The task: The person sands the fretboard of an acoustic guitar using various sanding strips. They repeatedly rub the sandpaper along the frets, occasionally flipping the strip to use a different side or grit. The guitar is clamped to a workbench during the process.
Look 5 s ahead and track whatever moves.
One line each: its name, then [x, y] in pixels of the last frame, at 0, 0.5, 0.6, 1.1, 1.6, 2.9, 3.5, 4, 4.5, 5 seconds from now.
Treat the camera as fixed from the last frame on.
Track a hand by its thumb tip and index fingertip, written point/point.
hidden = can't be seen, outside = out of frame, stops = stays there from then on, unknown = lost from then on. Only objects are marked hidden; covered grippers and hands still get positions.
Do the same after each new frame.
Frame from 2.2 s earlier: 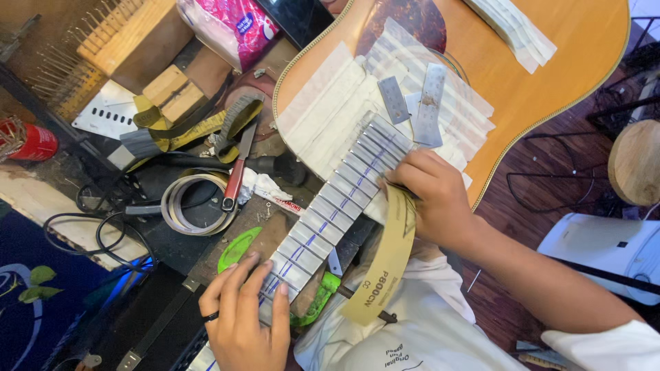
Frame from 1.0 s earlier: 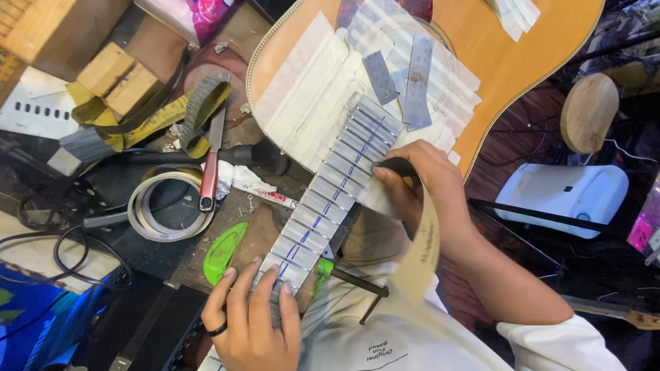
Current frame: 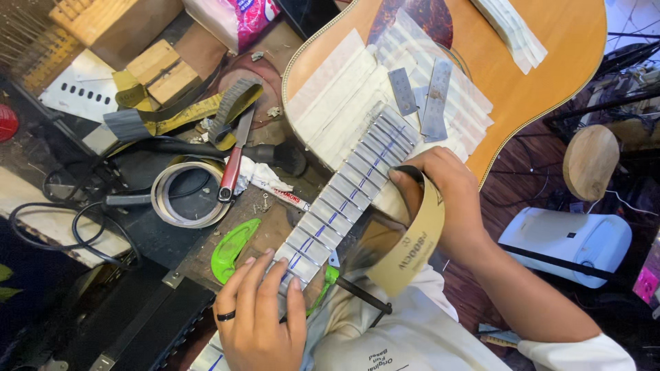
yellow-backed gray P800 sandpaper strip: [421, 232] [417, 218] [335, 175] [347, 197] [401, 226] [395, 218] [414, 221] [380, 208] [328, 170] [301, 149]
right hand: [388, 166]/[396, 172] [377, 157]/[390, 160] [373, 157]/[376, 150] [379, 162]/[385, 154] [393, 175]/[400, 169] [389, 172]/[401, 171] [383, 162]/[403, 169] [384, 163]/[393, 160] [371, 156]/[383, 152] [378, 162]/[381, 149]

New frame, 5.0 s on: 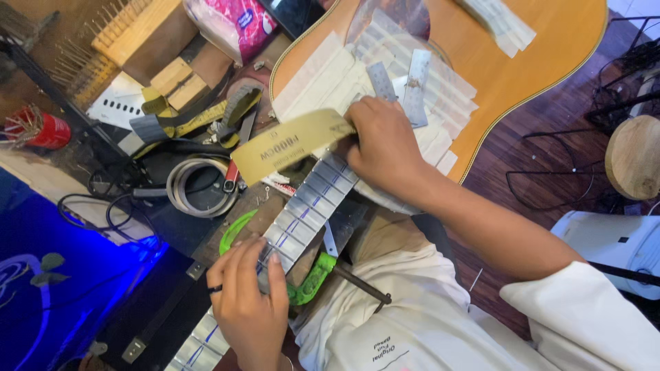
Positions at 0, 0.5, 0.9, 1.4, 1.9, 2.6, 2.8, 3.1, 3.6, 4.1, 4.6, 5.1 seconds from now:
yellow-backed gray P800 sandpaper strip: [292, 142] [319, 162] [288, 140] [337, 183] [405, 220] [343, 197] [341, 203] [319, 188] [304, 180] [314, 181] [331, 200] [346, 206]
right hand: [365, 153]/[365, 140] [365, 156]/[366, 141] [360, 151]/[365, 139] [368, 155]/[369, 147] [387, 158]/[391, 146] [367, 148]/[363, 139] [381, 151]/[364, 140] [363, 148]/[356, 136] [369, 149]/[358, 139] [376, 149]/[370, 141] [379, 155]/[371, 144] [393, 168]/[383, 155]

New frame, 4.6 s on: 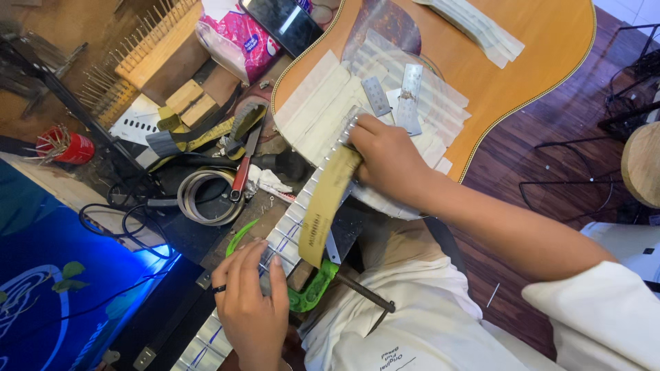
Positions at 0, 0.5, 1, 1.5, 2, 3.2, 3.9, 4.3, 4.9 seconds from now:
yellow-backed gray P800 sandpaper strip: [325, 204] [339, 210] [349, 214] [351, 218] [354, 220] [338, 206] [387, 232] [400, 230] [323, 207]
right hand: [370, 160]/[360, 150] [384, 173]/[373, 160] [394, 173]/[377, 163] [393, 175]/[373, 164] [386, 172]/[369, 161] [375, 161]/[363, 152] [385, 176]/[381, 167] [371, 167]/[374, 159] [368, 157]/[350, 147]

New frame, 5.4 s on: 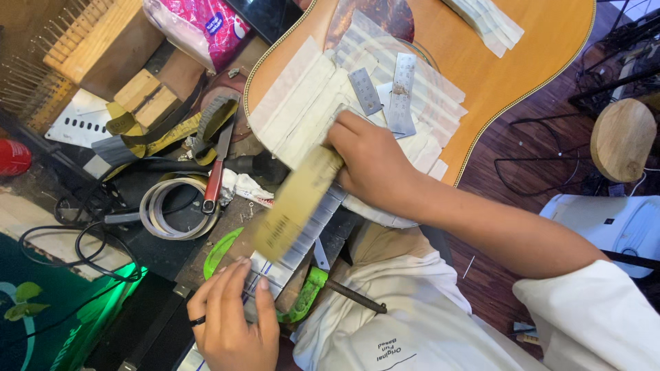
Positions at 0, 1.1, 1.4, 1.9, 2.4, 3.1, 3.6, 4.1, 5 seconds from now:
yellow-backed gray P800 sandpaper strip: [297, 201] [486, 240] [497, 155] [482, 161] [381, 195] [313, 219] [381, 274] [512, 201] [522, 245]
left hand: [261, 279]/[248, 264] [268, 286]/[255, 272] [270, 292]/[260, 279] [273, 299]/[264, 286] [271, 301]/[263, 289] [274, 290]/[265, 278] [322, 268]/[311, 248] [423, 206]/[405, 184] [424, 223]/[400, 194]
right hand: [355, 168]/[338, 152] [389, 205]/[393, 207] [390, 207]/[396, 207] [392, 203]/[426, 219] [385, 188]/[397, 195] [371, 182]/[377, 180] [393, 222]/[389, 213] [490, 234]/[481, 212] [503, 287]/[494, 247]

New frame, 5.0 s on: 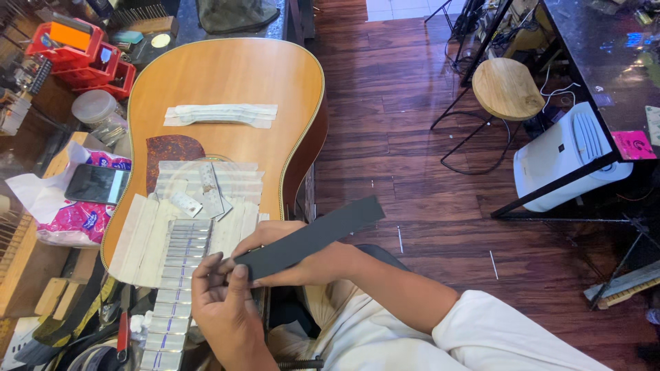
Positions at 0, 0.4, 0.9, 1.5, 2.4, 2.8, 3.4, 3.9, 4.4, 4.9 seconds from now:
yellow-backed gray P800 sandpaper strip: [311, 239] [335, 263] [354, 296] [333, 289] [324, 297] [291, 258] [307, 240] [288, 238] [305, 225] [274, 205]
left hand: [239, 268]/[216, 258] [268, 283]/[258, 278] [271, 307]/[258, 299] [258, 304]/[247, 300] [243, 311]/[247, 300] [232, 331]/[238, 322] [239, 327]/[225, 306] [260, 305]/[253, 303] [263, 288]/[247, 279] [240, 271]/[226, 265]
right hand: [251, 284]/[234, 260] [281, 302]/[261, 279] [270, 306]/[250, 294] [259, 303]/[247, 289] [257, 316]/[241, 283] [280, 294]/[260, 301] [262, 294]/[270, 296] [270, 296]/[261, 283] [271, 277]/[267, 272] [250, 264]/[246, 258]

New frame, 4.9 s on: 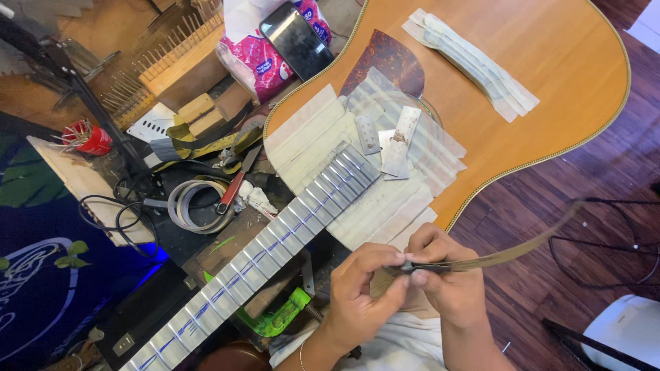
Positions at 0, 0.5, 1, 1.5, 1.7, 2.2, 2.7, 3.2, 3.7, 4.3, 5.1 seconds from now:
yellow-backed gray P800 sandpaper strip: [505, 254] [411, 245] [377, 251] [334, 238] [299, 223] [307, 203] [324, 219] [341, 233] [356, 244] [331, 237] [338, 270]
left hand: [407, 276]/[401, 261] [250, 298]/[235, 274] [261, 313]/[241, 283] [264, 323]/[248, 292] [256, 313]/[241, 284] [245, 304]/[233, 279] [237, 296]/[225, 272] [238, 295]/[227, 272] [239, 297]/[226, 274] [236, 296]/[223, 271] [240, 301]/[223, 274]
right hand: [415, 272]/[412, 260] [355, 220]/[354, 212] [333, 203]/[335, 198] [318, 192]/[321, 187] [311, 183]/[311, 182] [313, 191]/[312, 186] [316, 190]/[320, 195] [330, 203]/[330, 203] [325, 203]/[336, 210] [329, 199]/[331, 201] [329, 206]/[340, 217]

